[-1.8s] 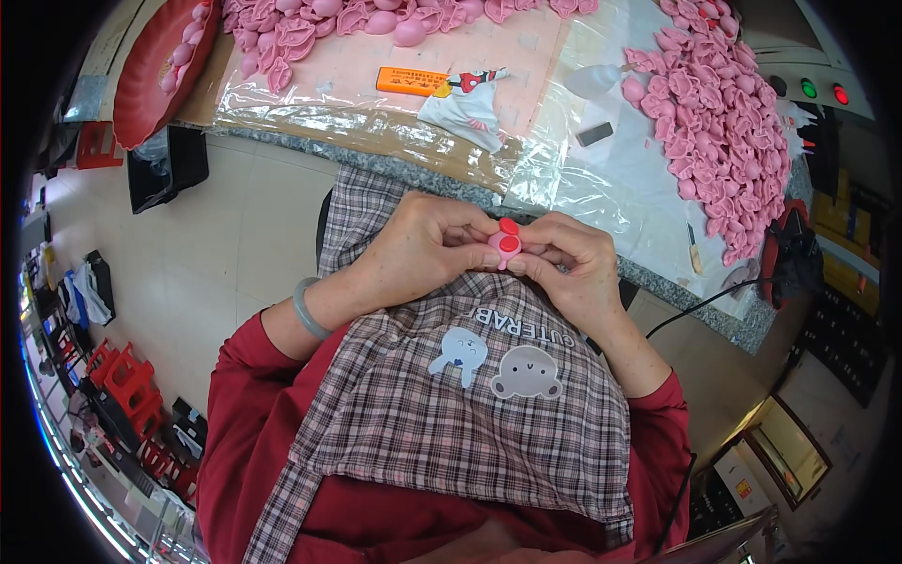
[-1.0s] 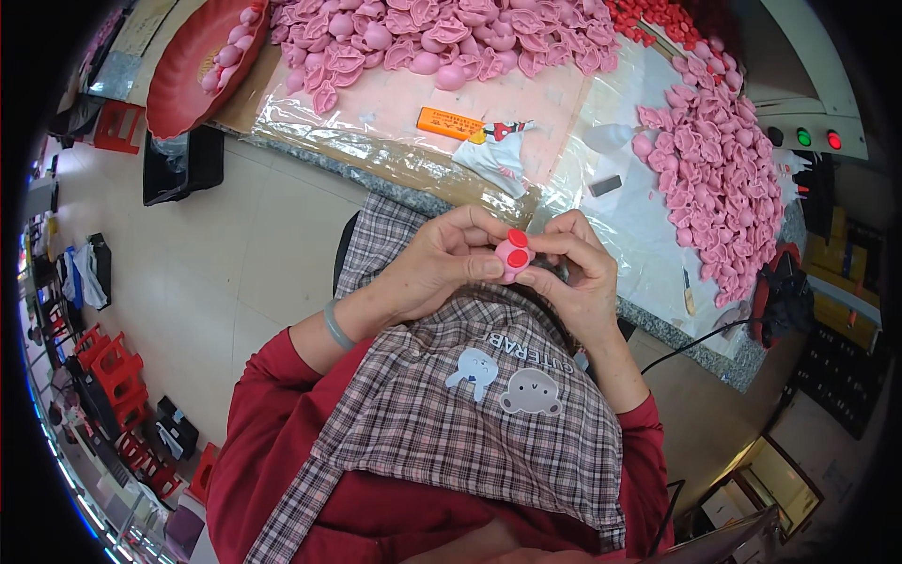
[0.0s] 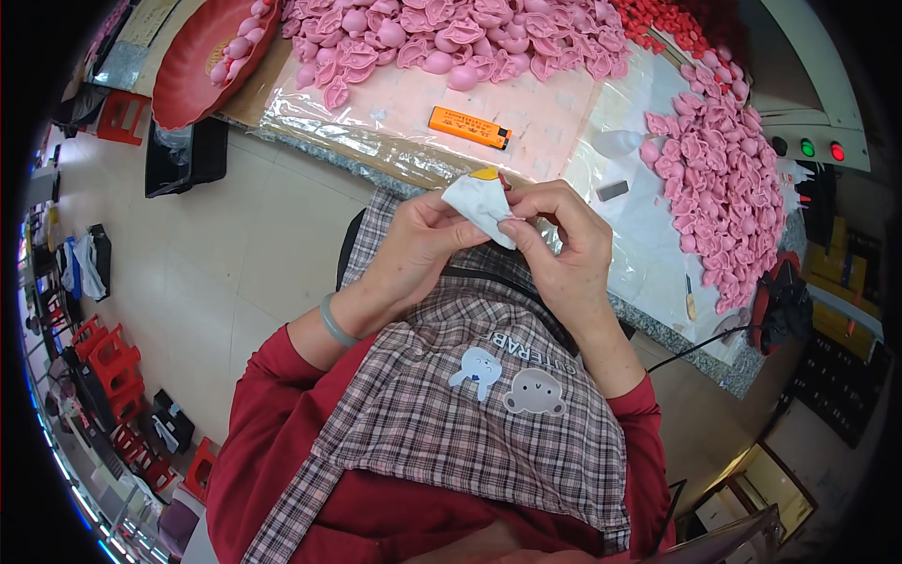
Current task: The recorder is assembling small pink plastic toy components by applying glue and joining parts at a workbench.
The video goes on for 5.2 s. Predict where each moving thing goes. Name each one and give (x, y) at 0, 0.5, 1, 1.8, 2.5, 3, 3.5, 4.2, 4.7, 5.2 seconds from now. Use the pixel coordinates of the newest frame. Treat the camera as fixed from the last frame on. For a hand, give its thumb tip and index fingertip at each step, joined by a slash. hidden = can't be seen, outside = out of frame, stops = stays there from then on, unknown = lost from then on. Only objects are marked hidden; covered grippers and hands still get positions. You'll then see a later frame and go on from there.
round pink toy figure with red feet: (489, 215) (499, 219) (497, 235) (503, 215) (521, 219) (531, 244) (530, 250) (519, 236) stops
white cloth with cartoon print: (482, 204) (522, 194) (509, 205) (514, 161) stops
left hand: (484, 228)/(494, 190) (489, 223)/(507, 203) (486, 233)/(508, 212) (485, 224)/(505, 184) (504, 230)/(516, 195) (516, 260)/(521, 235) (516, 266)/(520, 241) (508, 251)/(520, 213) (509, 257)/(522, 226) (506, 247)/(523, 219)
right hand: (509, 224)/(518, 213) (531, 215)/(545, 206) (524, 223)/(544, 217) (501, 244)/(521, 201) (525, 236)/(537, 203) (526, 252)/(537, 220) (524, 259)/(535, 227) (521, 254)/(531, 221) (526, 251)/(533, 241) (515, 255)/(535, 217)

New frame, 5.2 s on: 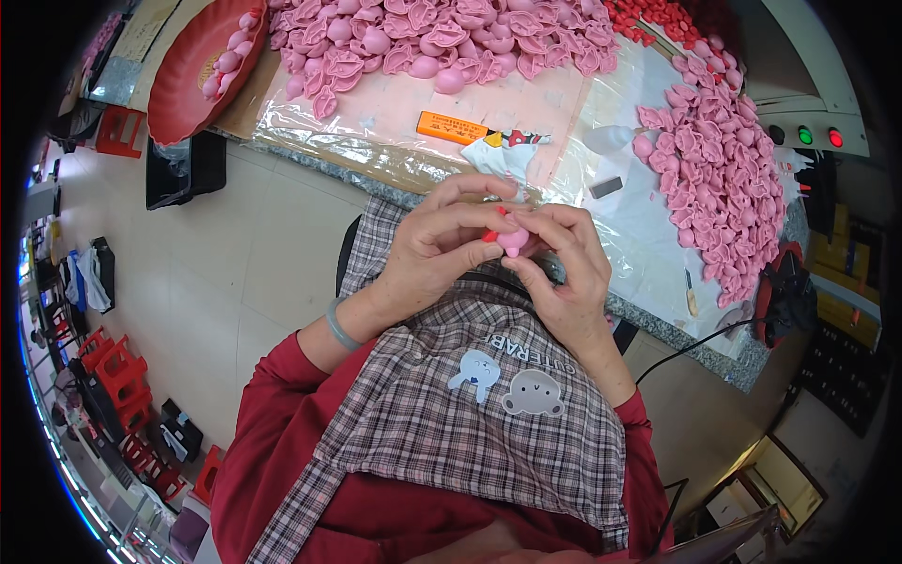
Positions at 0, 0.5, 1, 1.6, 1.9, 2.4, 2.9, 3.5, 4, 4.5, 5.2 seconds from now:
round pink toy figure with red feet: (510, 238) (519, 248) (521, 246) (523, 248) (519, 267) (519, 265) (517, 260) (511, 252) (524, 255) stops
left hand: (497, 249)/(512, 220) (497, 233)/(517, 218) (499, 239)/(516, 221) (505, 252)/(519, 222) (506, 268)/(518, 249) (509, 264)/(521, 252) (502, 234)/(521, 246) (496, 235)/(507, 228) (502, 262)/(513, 237) (508, 264)/(514, 242) (502, 267)/(511, 249)
right hand: (507, 257)/(525, 218) (511, 267)/(526, 223) (526, 259)/(532, 226) (531, 260)/(536, 229) (528, 278)/(530, 248) (528, 276)/(527, 251) (523, 274)/(527, 241) (512, 270)/(524, 235) (532, 267)/(539, 240) (528, 267)/(538, 240) (524, 271)/(527, 250)

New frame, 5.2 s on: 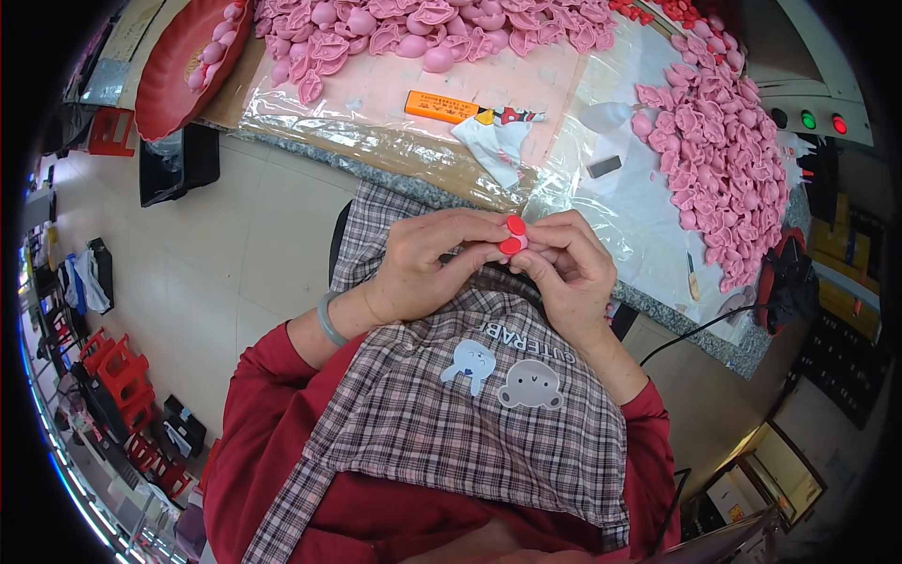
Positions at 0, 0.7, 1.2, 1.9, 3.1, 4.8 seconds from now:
round pink toy figure with red feet: (513, 235) (510, 232) (508, 256) (509, 255) (509, 222) (507, 213)
left hand: (496, 249)/(505, 231) (495, 246)/(501, 230) (489, 268)/(496, 256) (490, 266)/(497, 255) (493, 219)/(498, 208) (489, 191)/(512, 174)
right hand: (519, 254)/(522, 232) (516, 249)/(518, 230) (514, 271)/(521, 249) (512, 269)/(519, 248) (517, 228)/(521, 208) (501, 235)/(519, 186)

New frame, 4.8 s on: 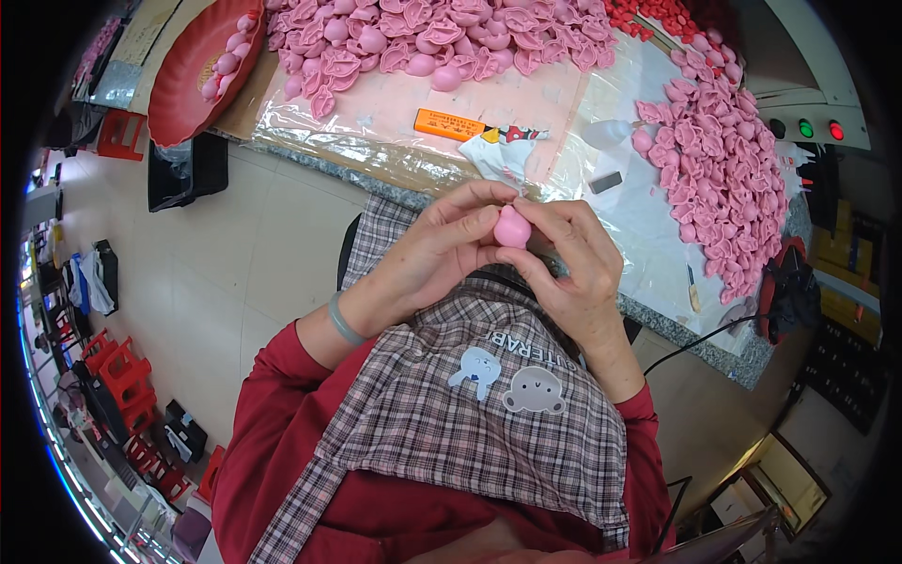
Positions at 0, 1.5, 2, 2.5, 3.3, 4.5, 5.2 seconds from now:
round pink toy figure with red feet: (512, 228) (421, 153) hidden hidden hidden hidden hidden
pink plastic half shell: hidden hidden hidden hidden (455, 91) (520, 192) (535, 217)
red plastic feet piece: hidden hidden hidden hidden hidden (624, 166) (552, 209)
left hand: (494, 207)/(516, 191) (432, 155)/(448, 143) (240, 55)/(245, 40) (428, 77)/(433, 55) (454, 102)/(468, 76) (502, 188)/(530, 167) (523, 210)/(545, 202)
right hand: (506, 249)/(523, 202) (516, 241)/(525, 198) (534, 247)/(538, 214) (559, 245)/(558, 222) (670, 62)/(666, 39) (637, 160)/(627, 142) (556, 225)/(554, 195)

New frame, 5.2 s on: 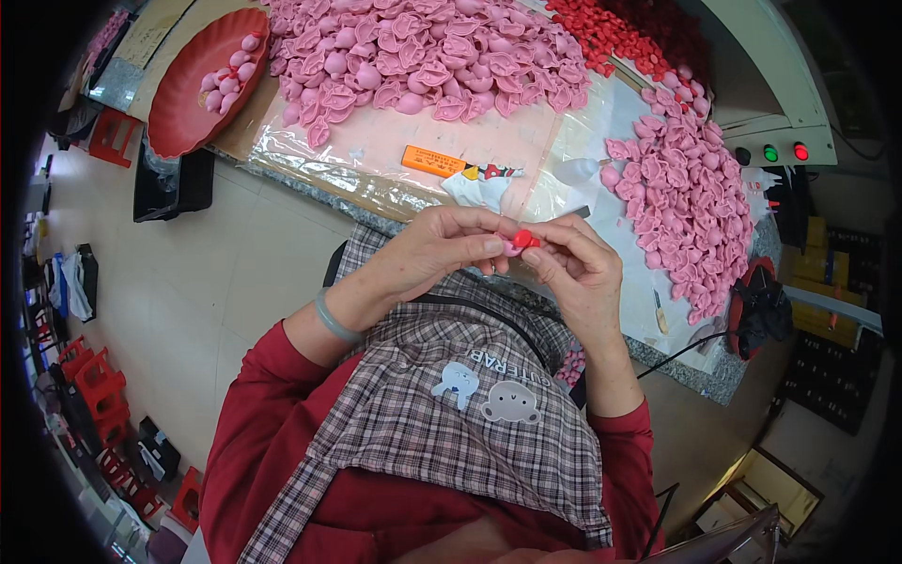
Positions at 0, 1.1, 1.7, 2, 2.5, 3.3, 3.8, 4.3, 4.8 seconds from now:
pink plastic half shell: (509, 247) (497, 229) (495, 240) (493, 239) hidden hidden (502, 266) stops
red plastic feet piece: (524, 240) (513, 230) (513, 243) (511, 236) (500, 251) (503, 287) (502, 280) (502, 296) (498, 282)
left hand: (498, 240)/(519, 233) (493, 235)/(502, 217) (499, 247)/(497, 227) (499, 249)/(496, 241) (489, 258)/(502, 231) (490, 287)/(506, 271) (491, 279)/(506, 260) (484, 291)/(497, 283) (489, 291)/(506, 248)
right hand: (528, 254)/(527, 227) (516, 249)/(516, 223) (512, 254)/(512, 230) (514, 252)/(508, 233) (507, 265)/(508, 240) (508, 296)/(525, 280) (503, 290)/(517, 269) (500, 295)/(511, 279) (501, 287)/(512, 267)

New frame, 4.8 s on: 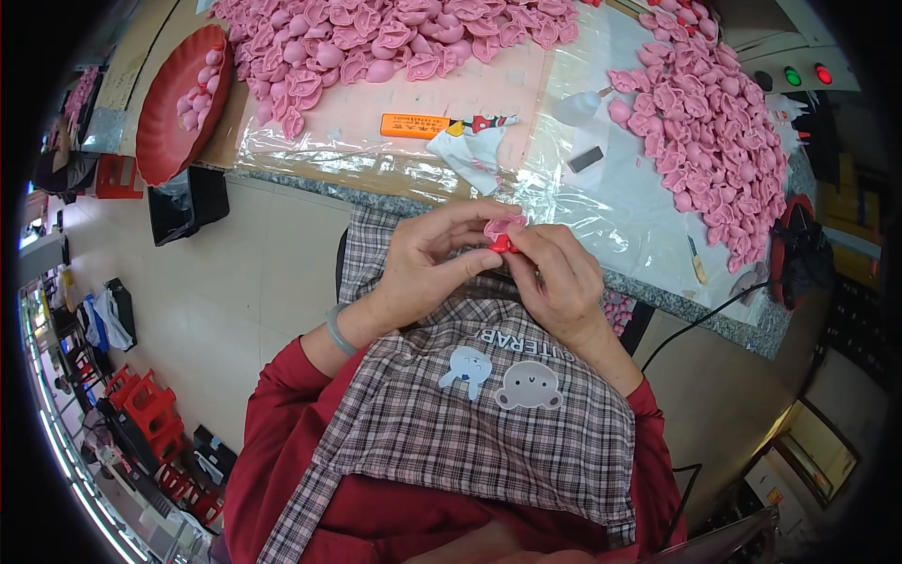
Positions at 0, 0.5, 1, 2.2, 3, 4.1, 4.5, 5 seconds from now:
pink plastic half shell: (503, 227) (509, 237) (503, 218) (481, 204) (506, 216) (510, 219) stops
red plastic feet piece: (503, 245) (507, 256) (502, 237) (480, 225) (498, 237) (502, 240) stops
translucent glue bottle: (578, 107) (578, 107) (578, 107) (591, 107) (614, 224) (588, 242) stops
left hand: (494, 256)/(506, 205) (495, 268)/(507, 210) (490, 249)/(503, 195) (452, 216)/(485, 175) (479, 235)/(509, 191) (486, 241)/(514, 197) stops
right hand: (510, 250)/(517, 226) (509, 262)/(522, 241) (505, 246)/(516, 222) (581, 123)/(609, 94) (620, 231)/(645, 162) (585, 248)/(627, 176) (578, 251)/(621, 179) (575, 252)/(619, 180)

